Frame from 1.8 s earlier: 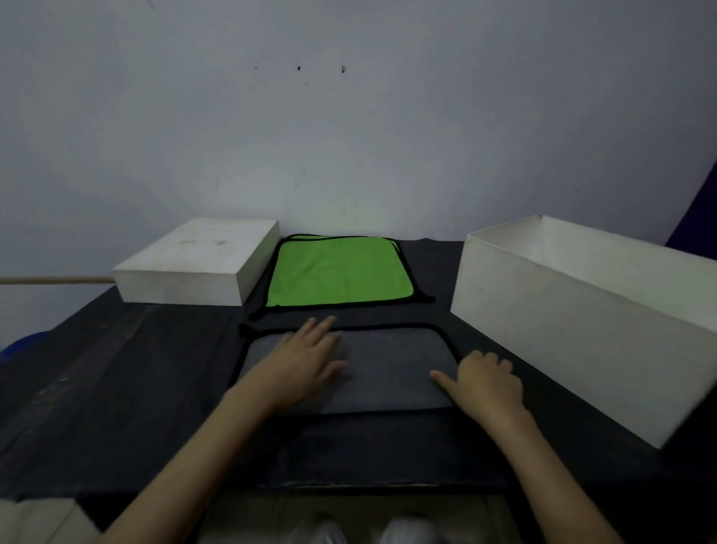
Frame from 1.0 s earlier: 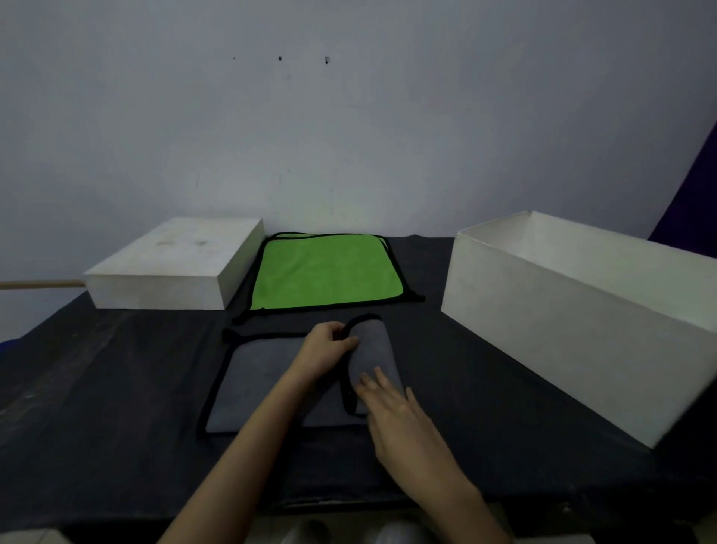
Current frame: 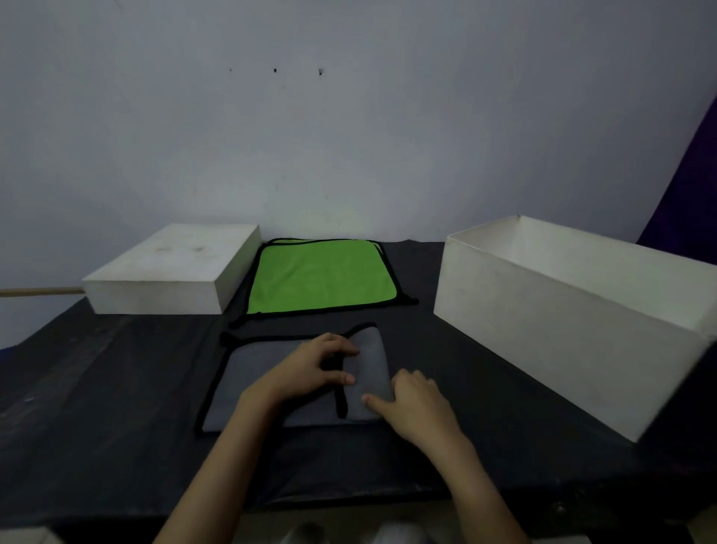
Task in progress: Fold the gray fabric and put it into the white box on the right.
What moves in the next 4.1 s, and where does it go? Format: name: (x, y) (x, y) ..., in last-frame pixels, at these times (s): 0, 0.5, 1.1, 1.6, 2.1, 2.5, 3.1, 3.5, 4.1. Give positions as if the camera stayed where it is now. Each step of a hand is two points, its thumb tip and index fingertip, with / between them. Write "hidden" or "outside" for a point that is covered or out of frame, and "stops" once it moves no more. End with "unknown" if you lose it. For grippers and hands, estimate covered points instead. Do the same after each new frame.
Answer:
gray and green cloth with black trim: (300, 380) (321, 378) (310, 384) (313, 387) (296, 381) (308, 383) (326, 382) (329, 383) (343, 378)
left hand: (354, 377)/(359, 347) (328, 297)/(338, 332) (307, 348)/(296, 339) (324, 356)/(315, 344) (271, 314)/(284, 356) (281, 330)/(285, 361) (336, 344)/(330, 346) (333, 341)/(317, 340) (327, 344)/(316, 351)
right hand: (360, 393)/(388, 390) (369, 374)/(357, 358) (367, 406)/(322, 374) (338, 392)/(344, 390) (315, 396)/(322, 374) (349, 378)/(385, 326) (368, 376)/(351, 330) (383, 383)/(354, 340) (376, 376)/(394, 370)

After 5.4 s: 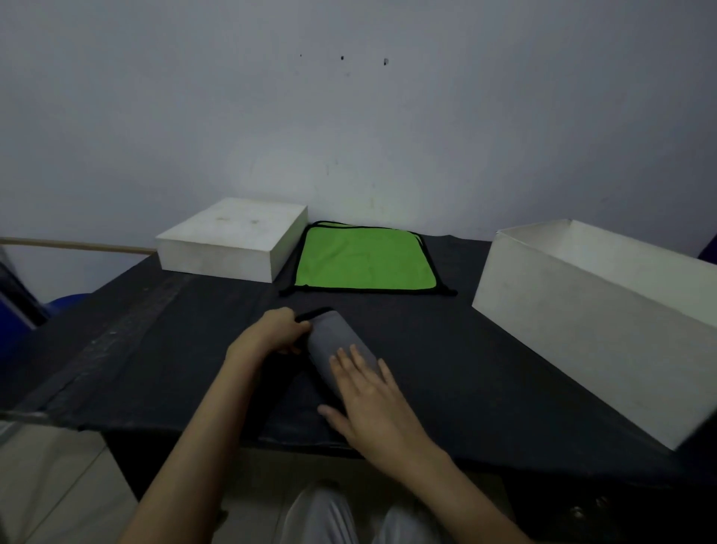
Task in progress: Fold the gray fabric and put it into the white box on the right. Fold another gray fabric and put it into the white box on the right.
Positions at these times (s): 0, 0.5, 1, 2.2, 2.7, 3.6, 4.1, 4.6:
gray and green cloth with black trim: (337, 352) (348, 364) (353, 373) (619, 254) (587, 274) stops
left hand: (309, 324)/(301, 336) (344, 338)/(347, 314) (344, 338)/(346, 315) (573, 273)/(569, 284) (558, 277)/(559, 259) (379, 260)/(374, 250) (317, 285)/(328, 272) (317, 271)/(318, 270)
right hand: (322, 399)/(330, 348) (319, 433)/(331, 370) (347, 371)/(378, 383) (631, 241)/(628, 237) (575, 259)/(571, 246) (436, 240)/(427, 237) (425, 292)/(416, 280) (429, 283)/(425, 281)

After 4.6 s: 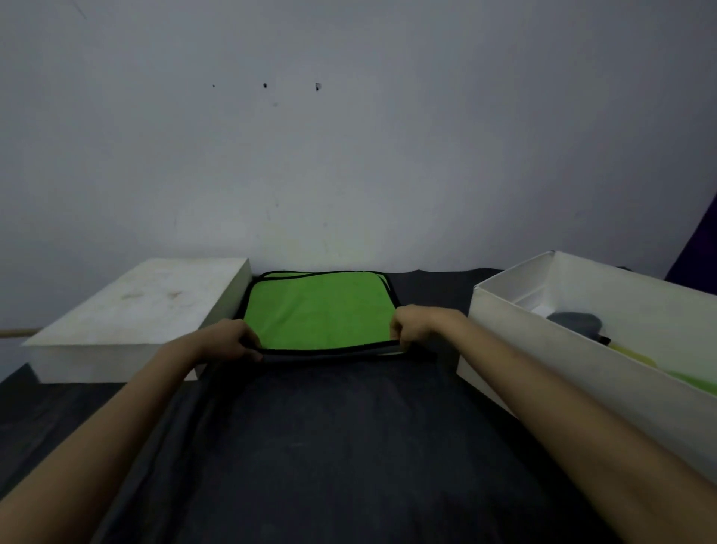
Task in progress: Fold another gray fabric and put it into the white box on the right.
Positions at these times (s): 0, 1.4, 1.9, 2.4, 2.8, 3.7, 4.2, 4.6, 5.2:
gray and green cloth with black trim: (320, 313) (345, 417) (342, 397) (344, 423) (345, 415) (357, 416) (340, 418) (314, 422) (316, 421)
left hand: (258, 351)/(261, 348) outside (213, 409)/(217, 403) (228, 405)/(223, 413) (224, 398)/(215, 399) (281, 437)/(247, 392) (369, 441)/(363, 399) (363, 435)/(360, 402) (345, 422)/(370, 392)
right hand: (401, 345)/(396, 340) (527, 532)/(525, 540) (461, 384)/(452, 379) (430, 376)/(424, 371) (425, 368)/(423, 364) (430, 410)/(460, 377) (438, 424)/(449, 410) (391, 474)/(376, 421) (382, 531)/(381, 484)

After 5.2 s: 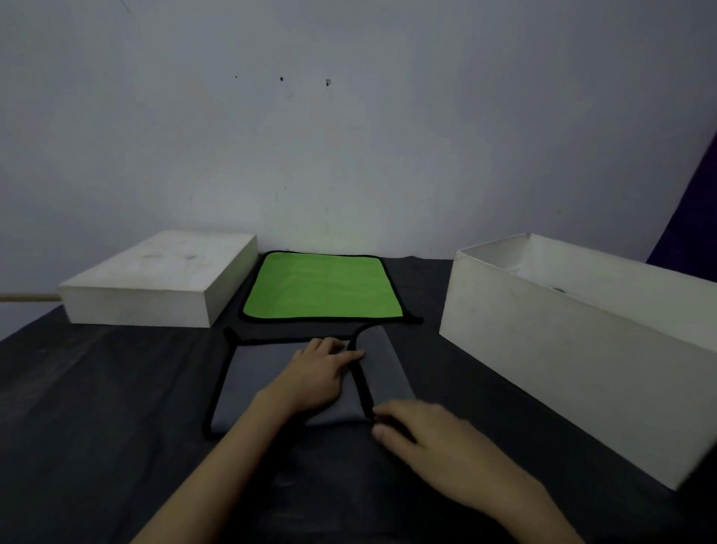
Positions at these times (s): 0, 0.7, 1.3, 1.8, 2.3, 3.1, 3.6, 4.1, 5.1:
gray and green cloth with black trim: (311, 384) (301, 371) (298, 379) (307, 377) (311, 379) (274, 379) (273, 384) (283, 391) (521, 273)
left hand: (340, 363)/(364, 342) (314, 320)/(320, 339) (318, 347)/(287, 327) (326, 347)/(310, 334) (328, 347)/(304, 338) (270, 305)/(265, 350) (255, 337)/(228, 348) (260, 357)/(219, 334) (446, 253)/(453, 268)
right hand: (368, 423)/(369, 400) (330, 397)/(312, 354) (329, 443)/(316, 385) (328, 387)/(351, 359) (337, 387)/(361, 385) (294, 404)/(272, 370) (282, 434)/(248, 391) (272, 436)/(268, 413) (538, 257)/(529, 257)

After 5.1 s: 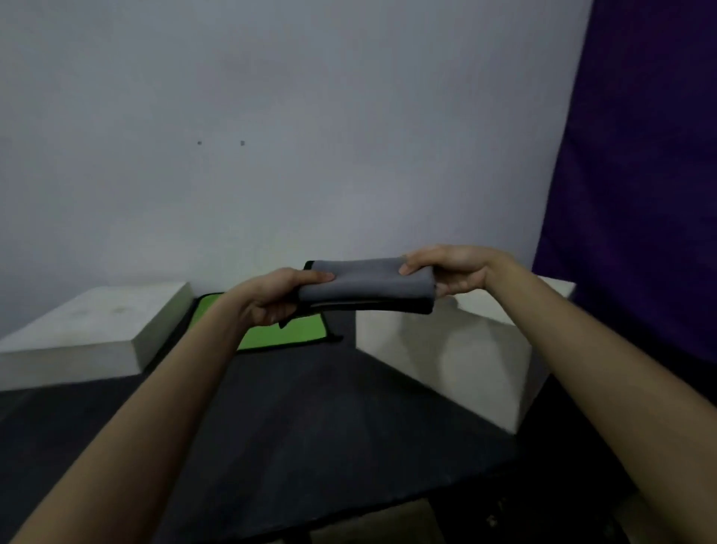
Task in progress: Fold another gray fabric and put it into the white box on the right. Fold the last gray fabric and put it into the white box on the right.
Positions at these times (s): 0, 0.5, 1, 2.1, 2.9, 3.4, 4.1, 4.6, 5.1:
gray and green cloth with black trim: (366, 285) (465, 259) (521, 311) (510, 314) stops
gray and green cloth with black trim: (267, 326) (267, 326) (267, 326) (267, 326) (264, 320) (256, 382) (267, 402) (271, 397) (274, 395)
left hand: (331, 276)/(334, 287) (443, 278)/(442, 275) (497, 338)/(505, 351) (401, 260)/(407, 260) (200, 345)/(197, 346) (149, 453)/(147, 463) (154, 393)/(152, 387) (158, 373)/(153, 368) (157, 370)/(155, 364)
right hand: (397, 272)/(389, 272) (479, 241)/(477, 242) (522, 291)/(515, 295) (491, 271)/(481, 289) (331, 334)/(323, 330) (353, 409)/(352, 409) (329, 354)/(322, 352) (328, 340)/(331, 337) (327, 340)/(336, 333)

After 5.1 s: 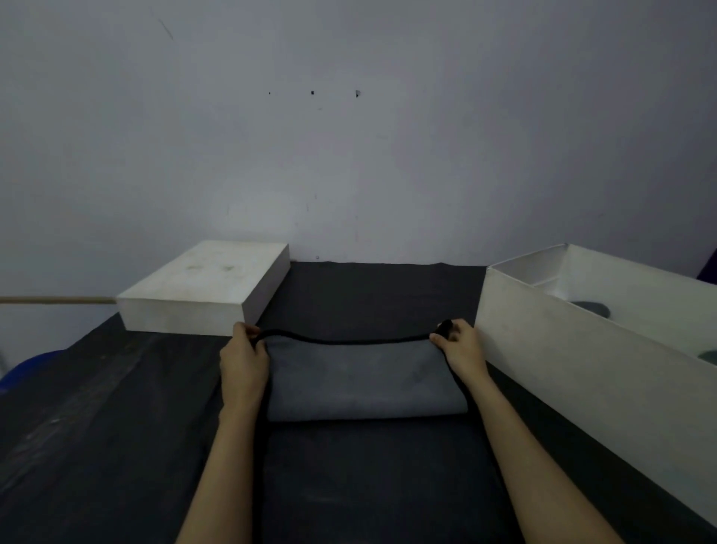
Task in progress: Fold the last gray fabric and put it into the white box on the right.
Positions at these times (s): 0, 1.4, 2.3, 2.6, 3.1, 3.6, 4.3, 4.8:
gray and green cloth with black trim: (361, 379) (344, 385) (322, 384) (321, 384) (321, 383) (303, 379) stops
left hand: (256, 343)/(253, 335) (379, 374)/(363, 348) (370, 357)/(365, 335) (375, 356)/(389, 344) (392, 361)/(388, 348) (336, 331)/(326, 359) (329, 341)/(327, 337) (326, 343)/(332, 327)
right hand: (430, 335)/(439, 328) (437, 394)/(460, 389) (395, 410)/(357, 381) (375, 448)/(367, 394) (394, 396)/(409, 408) (333, 404)/(319, 368) (316, 413)/(323, 368) (302, 451)/(315, 400)

